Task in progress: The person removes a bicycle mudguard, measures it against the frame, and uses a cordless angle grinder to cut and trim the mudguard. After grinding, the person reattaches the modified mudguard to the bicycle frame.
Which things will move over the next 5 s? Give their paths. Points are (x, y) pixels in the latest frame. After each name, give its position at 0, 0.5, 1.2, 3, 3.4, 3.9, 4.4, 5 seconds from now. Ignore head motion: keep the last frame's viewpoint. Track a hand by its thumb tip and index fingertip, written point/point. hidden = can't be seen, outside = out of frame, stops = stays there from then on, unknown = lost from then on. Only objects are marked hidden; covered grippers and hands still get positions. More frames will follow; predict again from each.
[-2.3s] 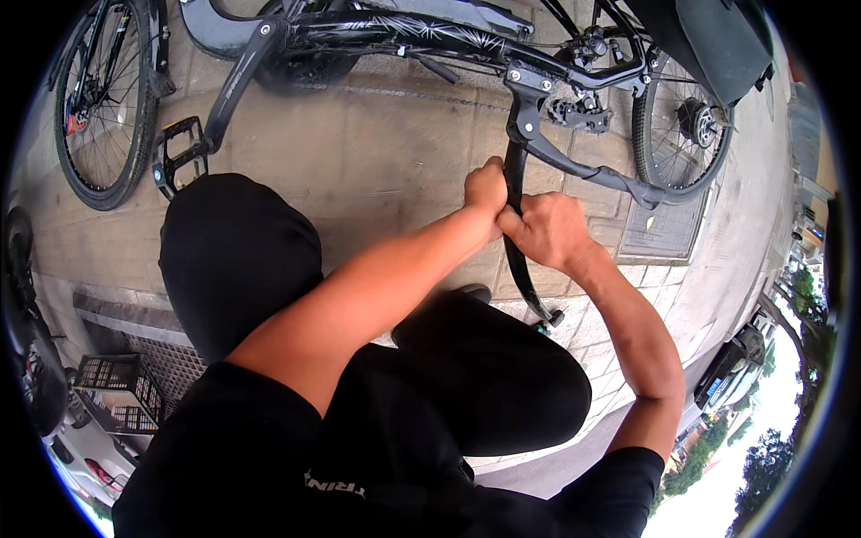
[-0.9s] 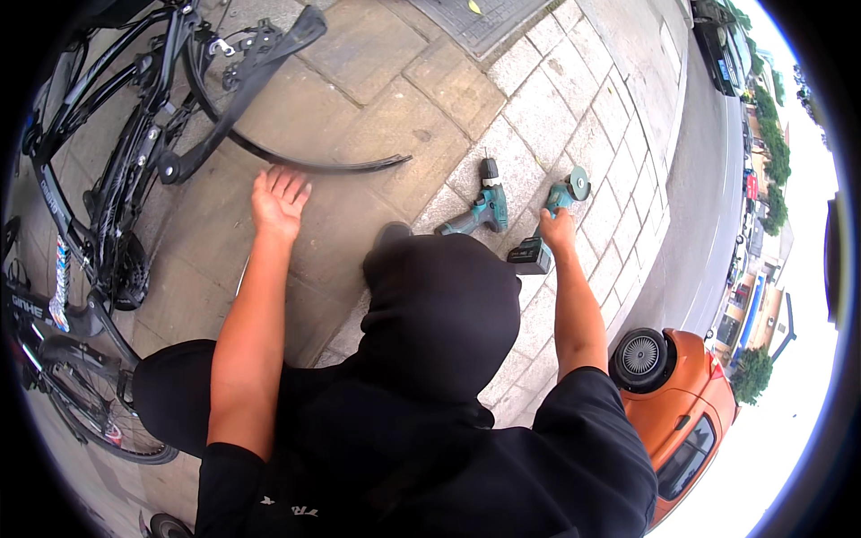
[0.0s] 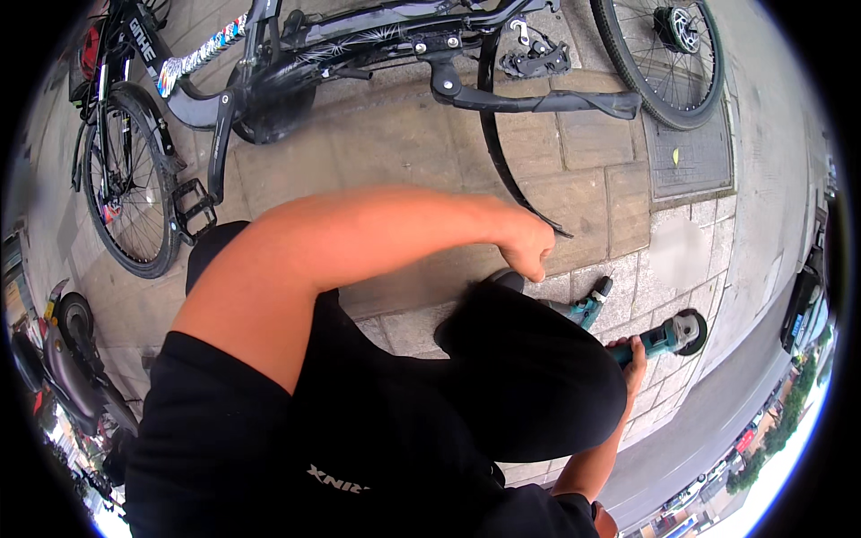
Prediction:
teal cordless angle grinder: (648, 344) (583, 280) (467, 279) (475, 253) (490, 252) (492, 254) (497, 259) (499, 258)
left hand: (538, 280)/(531, 261) (506, 346)/(505, 304) (458, 359)/(422, 338) (500, 113)/(502, 105) (490, 97)/(509, 93) (494, 103)/(506, 93) (497, 112)/(504, 94) (501, 114)/(502, 98)
right hand: (639, 336)/(630, 340) (581, 271)/(575, 284) (491, 242)/(467, 266) (453, 251)/(490, 232) (470, 252)/(505, 226) (477, 250)/(507, 225) (488, 254)/(511, 228) unknown

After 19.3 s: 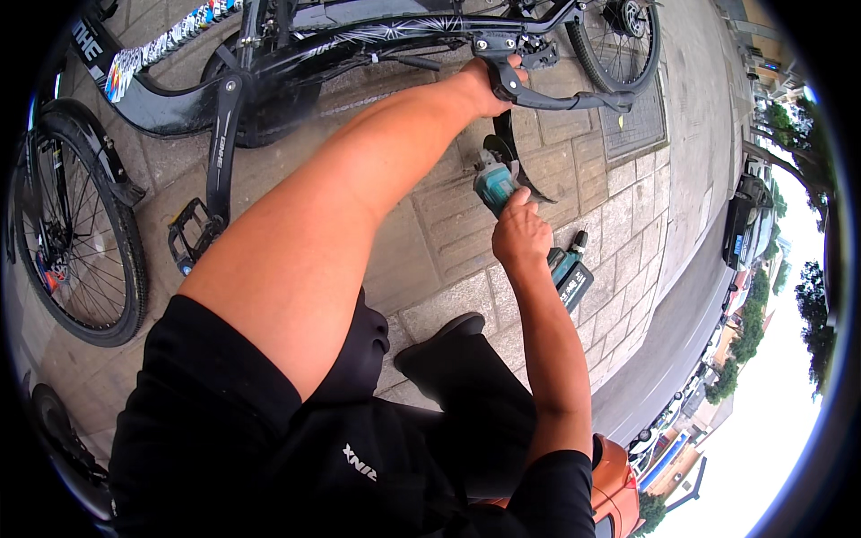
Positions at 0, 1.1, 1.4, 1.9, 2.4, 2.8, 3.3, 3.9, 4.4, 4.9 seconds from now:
left hand: (507, 95)/(502, 91) (508, 101)/(508, 92) (508, 93)/(500, 91) (512, 82)/(503, 80) (527, 98)/(534, 89) (520, 101)/(520, 95) (509, 90)/(505, 90) (510, 94)/(502, 94) (516, 99)/(508, 95) (505, 90)/(500, 90)

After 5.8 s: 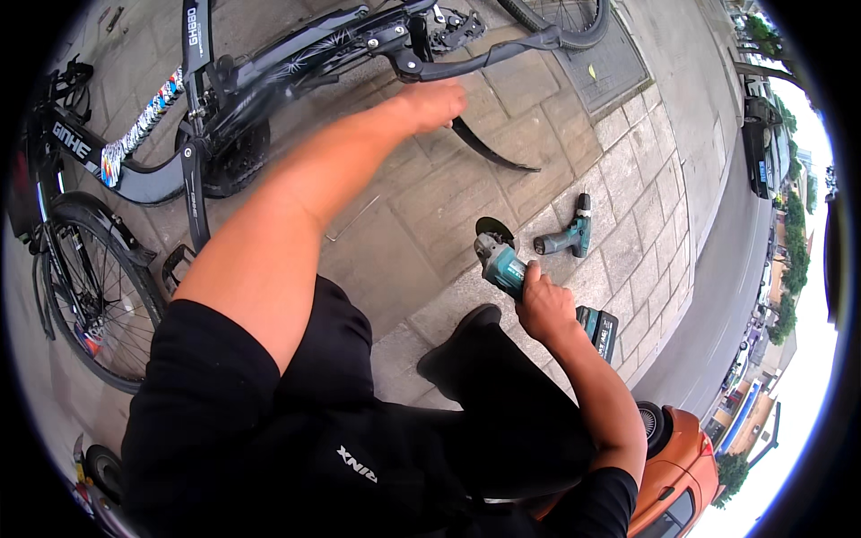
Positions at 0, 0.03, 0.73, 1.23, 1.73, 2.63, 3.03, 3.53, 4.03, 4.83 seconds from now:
teal cordless angle grinder: (535, 293) (537, 295) (551, 289) (586, 283) (586, 319) (592, 279) (578, 266) (575, 261) stops
curved black bicycle mudguard: (459, 126) (459, 126) (421, 80) (410, 84) (431, 88) stops
left hand: (445, 122)/(449, 107) (444, 122)/(449, 107) (439, 139)/(455, 123) (468, 165)/(477, 144) (497, 170)/(504, 152) (498, 184)/(485, 157) (513, 197)/(485, 160) (508, 193)/(481, 158) stops
right hand: (525, 299)/(537, 264) (527, 302)/(540, 267) (542, 294)/(560, 280) (578, 273)/(581, 275) (581, 306)/(581, 309) (580, 275)/(584, 274) (565, 259)/(569, 261) (564, 257)/(566, 259) (562, 256)/(564, 262) (562, 256)/(564, 255)

